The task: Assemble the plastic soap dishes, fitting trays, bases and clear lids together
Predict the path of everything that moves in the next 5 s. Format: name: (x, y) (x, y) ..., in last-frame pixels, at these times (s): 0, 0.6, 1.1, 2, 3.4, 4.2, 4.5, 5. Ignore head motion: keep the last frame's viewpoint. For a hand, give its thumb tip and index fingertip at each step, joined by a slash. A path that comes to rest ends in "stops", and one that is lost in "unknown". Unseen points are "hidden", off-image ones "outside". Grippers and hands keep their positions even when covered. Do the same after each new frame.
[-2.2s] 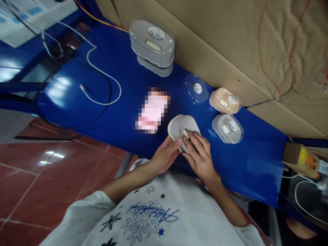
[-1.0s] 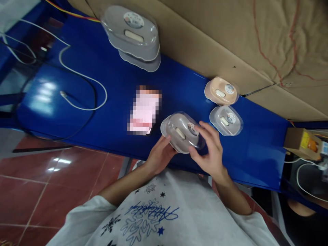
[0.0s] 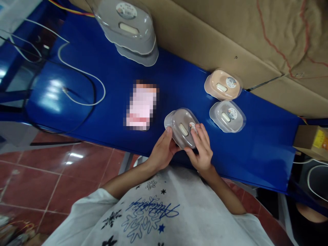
large clear lid: (184, 127) (189, 125) (180, 83) (185, 85) stops
large gray slotted soap dish body: (181, 128) (186, 127) (178, 86) (184, 87) stops
medium clear lid: (225, 85) (225, 85) (225, 85) (225, 85) (225, 85) (216, 121) (224, 99) (228, 93)
peach slotted soap dish body: (222, 87) (222, 87) (222, 87) (222, 87) (222, 87) (209, 123) (205, 138) (204, 133)
small clear lid: (229, 115) (229, 115) (229, 115) (230, 119) (250, 108) stops
small gray slotted soap dish body: (226, 117) (226, 117) (226, 117) (204, 135) (250, 132) stops
small cream tray: hidden hidden hidden (213, 135) (227, 147) (236, 152) stops
left hand: (172, 126)/(182, 124) (176, 121)/(185, 121) (176, 131)/(181, 123) (201, 143)/(200, 126) (208, 162)/(214, 160) (203, 137)/(198, 121) (203, 142)/(197, 123) (203, 144)/(197, 119)
right hand: (184, 148)/(193, 131) (184, 146)/(191, 128) (181, 102)/(178, 87) (225, 133)/(235, 115) (219, 158)/(213, 150) (213, 133)/(214, 109) (217, 111)/(224, 92) (206, 148)/(204, 119)

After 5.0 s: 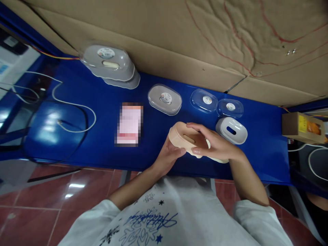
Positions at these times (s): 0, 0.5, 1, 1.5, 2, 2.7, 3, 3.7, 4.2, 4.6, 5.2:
large clear lid: (165, 99) (165, 99) (165, 99) (165, 99) (163, 105) (175, 92) (174, 92) (174, 92) (174, 92) (171, 91) (174, 92)
large gray slotted soap dish body: (165, 100) (165, 100) (165, 100) (165, 100) (165, 100) (165, 100) (158, 109) (157, 135) (166, 113) (169, 115) (169, 115)
large cream tray: hidden hidden hidden hidden hidden hidden hidden (157, 135) (160, 140) (161, 142) (161, 139)
peach slotted soap dish body: (187, 139) (198, 120) (200, 118) stops
medium cream tray: (189, 139) (183, 140) (187, 135) (186, 140) stops
small cream tray: (220, 159) (220, 159) (220, 159) (219, 145) (210, 145) stops
left hand: (186, 149)/(181, 127) (177, 155)/(165, 132) (178, 152)/(180, 137) (179, 150)/(182, 137) (157, 141)/(154, 127) (160, 143)/(162, 135) (159, 143)/(160, 134) (157, 146)/(152, 125) (161, 148)/(155, 132) (162, 156)/(141, 136) (164, 159)/(167, 150)
right hand: (192, 153)/(185, 126) (196, 133)/(196, 115) (191, 150)/(187, 139) (208, 142)/(209, 133) (163, 118)/(167, 98) (180, 101)/(178, 85) (155, 119)/(156, 98) (153, 147)/(151, 122) (164, 127)/(164, 109) (169, 106)/(168, 92) (187, 115)/(181, 103)

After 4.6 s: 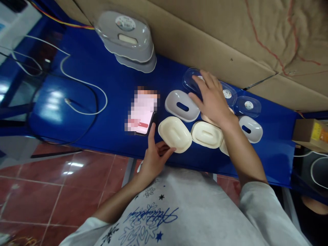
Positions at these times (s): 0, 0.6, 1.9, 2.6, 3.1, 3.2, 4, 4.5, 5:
large gray slotted soap dish body: (182, 106) (182, 106) (182, 106) (182, 106) (186, 105) (185, 108) (184, 129) (179, 125) (178, 131)
large cream tray: (175, 134) (175, 131) (184, 132) (180, 133) (175, 137) (175, 134) (184, 130) (179, 126) (178, 131)
small cream tray: (224, 146) (224, 146) (245, 144) stops
left hand: (175, 148)/(154, 125) (177, 152)/(182, 143) (192, 139)/(199, 123) (169, 145)/(171, 138) (171, 136)/(179, 132) (168, 132)/(179, 129) (177, 136)/(181, 122) (178, 132)/(177, 118) (175, 136)/(175, 123)
right hand: (189, 98)/(189, 81) (209, 109)/(203, 96) (238, 143)/(243, 131) (180, 150)/(182, 130) (192, 121)/(185, 113) (192, 126)/(186, 116) (189, 147)/(184, 141) (189, 145)/(181, 134) (189, 99)/(190, 78)

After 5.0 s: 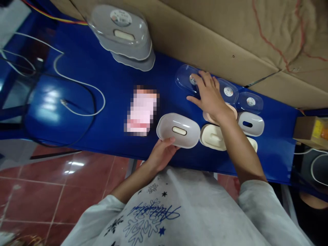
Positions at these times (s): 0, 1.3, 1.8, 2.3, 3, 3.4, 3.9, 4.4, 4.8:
large clear lid: (188, 78) (189, 133) (190, 140) (186, 137) (185, 115) stops
large gray slotted soap dish body: (178, 131) (182, 133) (180, 134) (179, 136) (184, 116) stops
large cream tray: (179, 131) (187, 135) (185, 136) (183, 138) hidden hidden hidden hidden hidden
peach slotted soap dish body: (229, 111) (229, 111) (229, 111) (229, 111) (229, 111) (229, 111) (221, 110) (213, 140) (211, 142)
medium cream tray: (213, 137) (213, 137) (213, 137) (213, 137) (213, 137) (216, 136) (208, 148) (213, 143) (211, 143)
left hand: (176, 136)/(175, 122) (179, 144)/(187, 133) unknown
right hand: (189, 98)/(190, 76) (191, 153)/(194, 131) (191, 161)/(196, 138) (183, 159)/(194, 137) (207, 133)/(204, 118) (208, 151)/(205, 143) (220, 125)/(218, 115) (209, 158)/(210, 146) (232, 154)/(231, 143)

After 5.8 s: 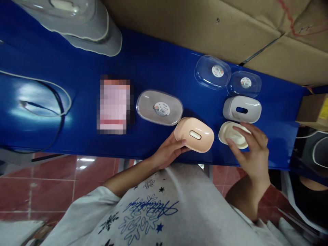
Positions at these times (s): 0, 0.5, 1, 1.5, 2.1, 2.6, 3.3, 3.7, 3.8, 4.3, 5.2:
medium clear lid: (213, 72) (210, 82) (207, 133) (204, 135) (204, 133) (199, 113) stops
peach slotted soap dish body: (195, 134) (194, 134) (200, 131) (198, 131) (198, 131) (198, 114) stops
medium cream tray: (195, 135) (193, 136) (202, 133) (199, 133) (196, 133) hidden hidden hidden hidden hidden hidden
small clear lid: (244, 83) (244, 83) (244, 83) (244, 83) (244, 83) (244, 83) (244, 83) (244, 83) (244, 83) (244, 83) (238, 108)
small gray slotted soap dish body: (242, 109) (242, 109) (242, 109) (242, 109) (242, 109) (242, 109) (242, 109) (243, 109) (242, 118) (211, 147) (204, 149)
small cream tray: (234, 135) (242, 136) (242, 136) (242, 136) (242, 136) (242, 136) (219, 144) (213, 149) (212, 146) (213, 151) (206, 150)
left hand: (188, 139)/(186, 120) (186, 138)/(187, 120) (189, 132)/(197, 119) (187, 133)/(199, 121) (185, 134)/(193, 119) (163, 131)/(164, 123) (209, 156)/(212, 143) (207, 151)/(211, 145) (207, 151)/(211, 142) (210, 157)/(214, 143) (203, 153)/(205, 141)
right hand: (228, 137)/(232, 125) (203, 96)/(214, 67) (201, 148)/(212, 122) (197, 148)/(209, 130) (195, 145)/(206, 121) (199, 134)/(208, 105) (217, 159)/(218, 145) (238, 125)/(238, 113) (236, 134)/(238, 122) (211, 165)/(208, 154) (229, 120)/(241, 100)

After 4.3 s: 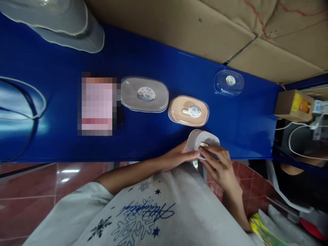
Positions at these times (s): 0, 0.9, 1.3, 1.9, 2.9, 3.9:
small clear lid: (229, 82) (225, 105) (212, 146) (203, 146) (197, 141) (202, 69)
small gray slotted soap dish body: (202, 142) (195, 145) (209, 142) (192, 151) (184, 144) (198, 73)
small cream tray: (204, 145) (197, 145) (209, 144) (198, 145) (191, 141) hidden
left hand: (202, 152)/(205, 139) (194, 149)/(196, 138) (197, 149)/(208, 146) (186, 145)/(202, 131) (179, 140)/(193, 127) (128, 172)/(140, 164)
right hand: (204, 160)/(200, 149) (218, 117)/(227, 97) (203, 162)/(216, 141) (191, 158)/(205, 147) (188, 157)/(200, 138) (196, 88)/(201, 59)

